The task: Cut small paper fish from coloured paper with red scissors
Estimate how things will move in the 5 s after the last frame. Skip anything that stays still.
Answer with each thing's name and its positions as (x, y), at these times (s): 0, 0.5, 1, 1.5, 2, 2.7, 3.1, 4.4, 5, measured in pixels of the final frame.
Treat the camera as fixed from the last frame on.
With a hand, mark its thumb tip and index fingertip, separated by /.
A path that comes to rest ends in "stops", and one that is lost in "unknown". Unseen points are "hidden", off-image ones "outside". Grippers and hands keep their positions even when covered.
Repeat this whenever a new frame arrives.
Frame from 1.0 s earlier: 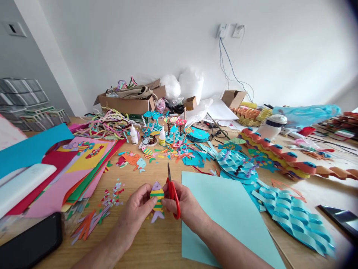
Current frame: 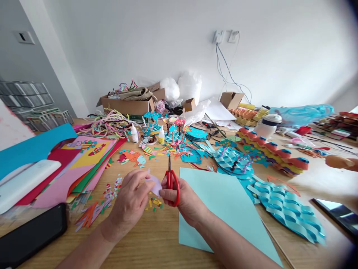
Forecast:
red scissors: (172, 184) (171, 186) (176, 179) (173, 184) (173, 199) (171, 201) (171, 201) (171, 201) (173, 186)
purple paper fish with yellow and green stripes: (155, 185) (157, 197) (152, 182) (152, 184) (148, 183) (148, 186) (149, 187) (148, 187) (119, 160)
left hand: (140, 188)/(156, 185) (158, 195)/(163, 191) (157, 179)/(156, 178) (158, 179)/(157, 182) (152, 177)/(152, 181) (151, 180)/(152, 184) (152, 182)/(154, 185) (150, 182)/(152, 185) (123, 158)/(123, 154)
right hand: (158, 191)/(164, 185) (166, 195)/(165, 191) (159, 184)/(166, 178) (159, 186)/(165, 184) (162, 199)/(176, 205) (164, 197)/(174, 204) (164, 196)/(175, 203) (166, 197)/(176, 205) (173, 182)/(177, 188)

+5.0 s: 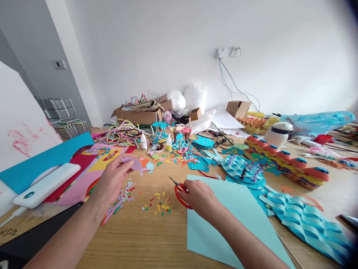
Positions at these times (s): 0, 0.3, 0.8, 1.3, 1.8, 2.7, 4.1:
red scissors: (181, 192) (178, 185) (174, 182) stops
purple paper fish with yellow and green stripes: (133, 163) (130, 160) (147, 173) (150, 172) (149, 174) hidden hidden
left hand: (137, 161)/(136, 158) (134, 158)/(135, 155) (149, 173)/(151, 175) (144, 168)/(147, 164) (147, 170)/(144, 164) (125, 160)/(121, 154) (130, 163)/(129, 157)
right hand: (181, 188)/(185, 194) (180, 182)/(183, 185) (163, 166)/(161, 171) (157, 172)/(159, 173) (156, 173)/(157, 175) (155, 156)/(157, 153) (155, 155)/(157, 153)

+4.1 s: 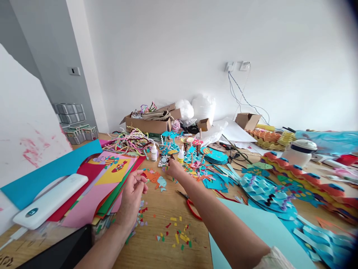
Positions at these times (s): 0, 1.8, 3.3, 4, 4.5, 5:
purple paper fish with yellow and green stripes: hidden (178, 221) (179, 226) (180, 229) (181, 224) (182, 222)
left hand: (145, 181)/(144, 173) (101, 172)/(99, 167) (91, 168)/(88, 165) (100, 163)/(100, 159) (102, 162)/(101, 158) (100, 165)/(100, 163)
right hand: (167, 169)/(169, 165) (179, 225)/(180, 230) (182, 229)/(184, 235) (183, 232)/(183, 238) (184, 228)/(185, 233) (184, 226)/(185, 232)

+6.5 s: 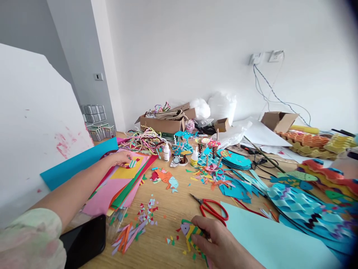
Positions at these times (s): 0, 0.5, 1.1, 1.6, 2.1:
purple paper fish with yellow and green stripes: (192, 232) (192, 233) (193, 228) (197, 201) (189, 179)
red patterned paper fish: (133, 163) (133, 163) (133, 162) (164, 163) (179, 171)
left hand: (135, 160)/(135, 159) (137, 161)/(136, 160) (139, 158)/(139, 158) (170, 164)/(166, 162) (188, 180)/(187, 175)
right hand: (196, 238)/(194, 243) (197, 239)/(193, 243) (193, 233)/(193, 237) (193, 201)/(195, 201) (186, 181)/(186, 176)

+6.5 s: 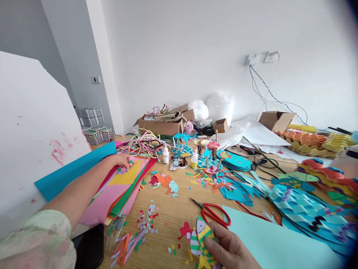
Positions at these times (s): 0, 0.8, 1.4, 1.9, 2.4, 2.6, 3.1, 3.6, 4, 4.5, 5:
purple paper fish with yellow and green stripes: (206, 238) (207, 238) (212, 199) (205, 197) (195, 200) (166, 178) (138, 165) (155, 167) (180, 184) (178, 183) (182, 191)
paper fish with green stripes and yellow tail: (196, 244) (196, 245) (200, 201) (198, 199) hidden hidden hidden hidden hidden hidden hidden
red patterned paper fish: (186, 232) (187, 231) (192, 186) (192, 189) hidden hidden hidden hidden hidden hidden hidden
pink multicoloured striped paper fish: (124, 168) (126, 156) (184, 198) (199, 216) hidden hidden hidden hidden hidden hidden hidden
left hand: (132, 163)/(132, 162) (133, 149)/(133, 148) (193, 191)/(191, 184) (203, 205)/(200, 191) (199, 191)/(200, 186) (167, 166)/(169, 165) (140, 154)/(140, 154) (161, 169)/(161, 158) (183, 183)/(183, 170) (179, 186)/(180, 167) (183, 192)/(185, 172)
right hand: (202, 237)/(198, 241) (202, 238)/(200, 241) (207, 202)/(208, 202) (203, 199)/(201, 196) (198, 203)/(197, 187) (209, 214)/(203, 198) (217, 245)/(210, 225) (210, 231)/(203, 224) (184, 194)/(181, 185) (186, 197)/(185, 191) (186, 193)/(188, 200)

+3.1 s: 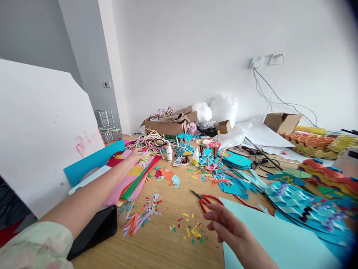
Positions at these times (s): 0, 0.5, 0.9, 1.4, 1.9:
purple paper fish with yellow and green stripes: (144, 160) (160, 161) (181, 175) (179, 174) (182, 180)
left hand: (146, 151)/(147, 150) (165, 162)/(165, 154) (183, 174)/(184, 164) (180, 176)/(181, 161) (183, 180)/(185, 165)
right hand: (209, 220)/(206, 208) (204, 208)/(199, 204) (184, 181)/(182, 175) (185, 183)/(185, 180) (186, 181)/(187, 187)

